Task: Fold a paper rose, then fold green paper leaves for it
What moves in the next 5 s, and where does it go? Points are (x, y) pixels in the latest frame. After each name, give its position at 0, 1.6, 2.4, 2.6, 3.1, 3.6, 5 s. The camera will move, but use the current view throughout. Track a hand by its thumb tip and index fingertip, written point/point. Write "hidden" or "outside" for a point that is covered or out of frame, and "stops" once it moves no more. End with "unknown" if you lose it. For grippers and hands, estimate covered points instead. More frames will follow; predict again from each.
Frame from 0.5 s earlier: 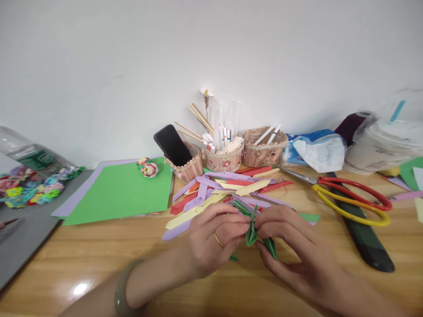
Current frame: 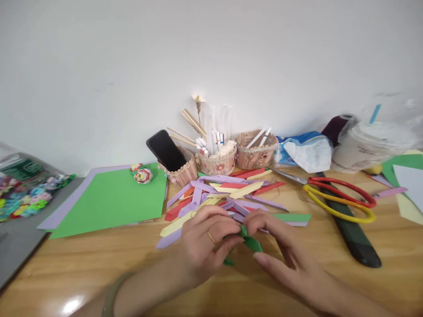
green folded paper leaf bundle: (247, 238) (278, 187) (264, 203) (263, 202) (260, 201) (254, 208) (250, 229)
pile of purple, yellow and red folded paper strips: (215, 195) (213, 197) (212, 203) (212, 198) (212, 195) (213, 194) (204, 194)
green folded paper strip: (291, 217) (275, 215) (176, 234) (176, 231) hidden hidden (181, 218)
left hand: (241, 236)/(244, 232) (267, 229)/(270, 220) (184, 211)/(208, 225) (151, 247)/(186, 242) (194, 227)/(203, 221) (204, 185)/(210, 186) (250, 232)/(247, 226)
right hand: (251, 248)/(249, 240) (302, 179)/(305, 182) (281, 188)/(283, 192) (282, 187)/(283, 190) (279, 190)/(279, 188) (269, 197)/(272, 199) (263, 229)/(258, 237)

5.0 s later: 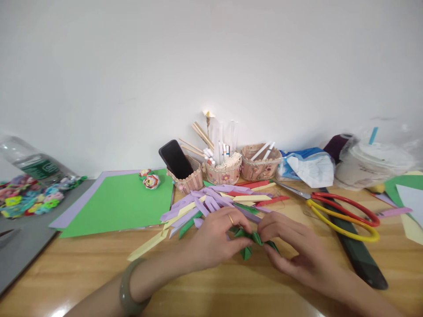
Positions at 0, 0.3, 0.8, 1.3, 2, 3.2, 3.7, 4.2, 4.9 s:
green folded paper leaf bundle: (254, 240) (254, 240) (253, 244) (252, 249) (250, 247) (247, 246) (247, 246) (252, 232) (250, 224)
left hand: (255, 243)/(252, 236) (254, 243)/(252, 237) (252, 245)/(252, 247) (257, 244)/(251, 238) (251, 233)/(244, 227) (245, 236)/(243, 233) (242, 235)/(243, 232) (251, 227)/(246, 223) (242, 218)/(244, 222)
right hand: (267, 241)/(262, 247) (267, 242)/(261, 249) (264, 243)/(258, 248) (258, 241)/(260, 241) (252, 230)/(257, 235) (254, 236)/(252, 240) (256, 234)/(254, 239) (267, 223)/(260, 218) (256, 223)/(262, 232)

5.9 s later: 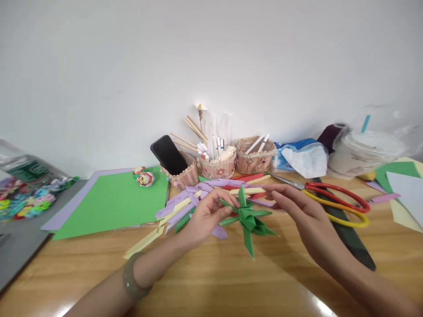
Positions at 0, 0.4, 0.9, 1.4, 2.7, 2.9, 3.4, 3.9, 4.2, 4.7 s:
green folded paper leaf bundle: (247, 218) (250, 226) (246, 234) (243, 228) (245, 224) (246, 235) (245, 239) (246, 242) (247, 242) (243, 236)
left hand: (234, 207)/(232, 207) (244, 220)/(239, 216) (251, 222)/(238, 215) (249, 222)/(236, 214) (246, 225)/(241, 229) (253, 232)/(246, 229) (249, 225)/(241, 216) (248, 230)/(238, 221) (243, 226)/(240, 222) (243, 221)/(239, 217)
right hand: (269, 193)/(260, 194) (251, 215)/(249, 218) (249, 219)/(246, 224) (255, 222)/(242, 214) (253, 229)/(253, 234) (252, 225)/(259, 234) (245, 222)/(250, 220) (247, 225)/(257, 230) (252, 224)/(256, 233) (247, 225)/(249, 233)

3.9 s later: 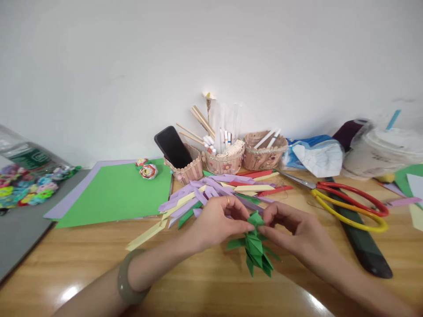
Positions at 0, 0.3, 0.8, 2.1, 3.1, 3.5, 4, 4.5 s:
green folded paper leaf bundle: (255, 242) (256, 242) (252, 236) (253, 243) (256, 227) (252, 215) (252, 216) (249, 214)
left hand: (258, 230)/(246, 219) (252, 225)/(249, 221) (253, 220)/(248, 216) (251, 233)/(244, 226) (252, 218)/(245, 210) (248, 212)/(252, 215) (243, 209)/(247, 211) (240, 206)/(243, 207)
right hand: (257, 225)/(267, 230) (263, 224)/(267, 233) (256, 225)/(258, 232) (259, 231)/(263, 243) (266, 218)/(257, 214) (260, 221)/(257, 218) (262, 217)/(268, 225) (261, 219)/(267, 225)

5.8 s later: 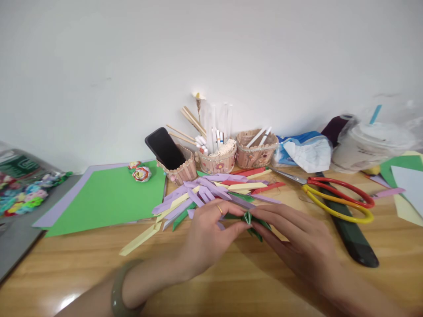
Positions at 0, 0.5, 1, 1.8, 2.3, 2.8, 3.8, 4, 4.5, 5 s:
green folded paper leaf bundle: (249, 220) (247, 219) (248, 219) (248, 219) (248, 224) (247, 221) (250, 230) (250, 231) (252, 237) (252, 238)
left hand: (249, 224)/(245, 217) (246, 223)/(247, 219) (245, 227)/(250, 224) (246, 227)/(248, 228) (245, 225)/(251, 221) (244, 227)/(247, 228) (254, 228)/(247, 223) (253, 228)/(245, 226) (253, 228)/(243, 228) (252, 232)/(240, 226)
right hand: (256, 220)/(250, 216) (262, 226)/(248, 216) (259, 224)/(250, 215) (258, 224)/(250, 221) (256, 224)/(249, 220) (255, 224)/(252, 223) (255, 226)/(257, 226) (250, 224)/(255, 227) (249, 221)/(251, 219) (249, 223)/(255, 228)

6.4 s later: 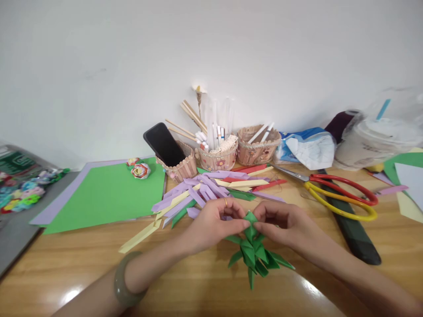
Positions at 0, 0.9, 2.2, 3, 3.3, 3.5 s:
green folded paper leaf bundle: (253, 246) (249, 233) (242, 202) (244, 204) stops
left hand: (251, 224)/(243, 220) (242, 222)/(242, 221) (233, 207)/(238, 211) (232, 207)/(237, 211) (233, 207)/(238, 212) (237, 211)/(240, 215)
right hand: (253, 224)/(254, 231) (254, 220)/(253, 223) (263, 205)/(273, 224) (259, 203)/(265, 217) (259, 204)/(264, 214) (261, 202)/(265, 212)

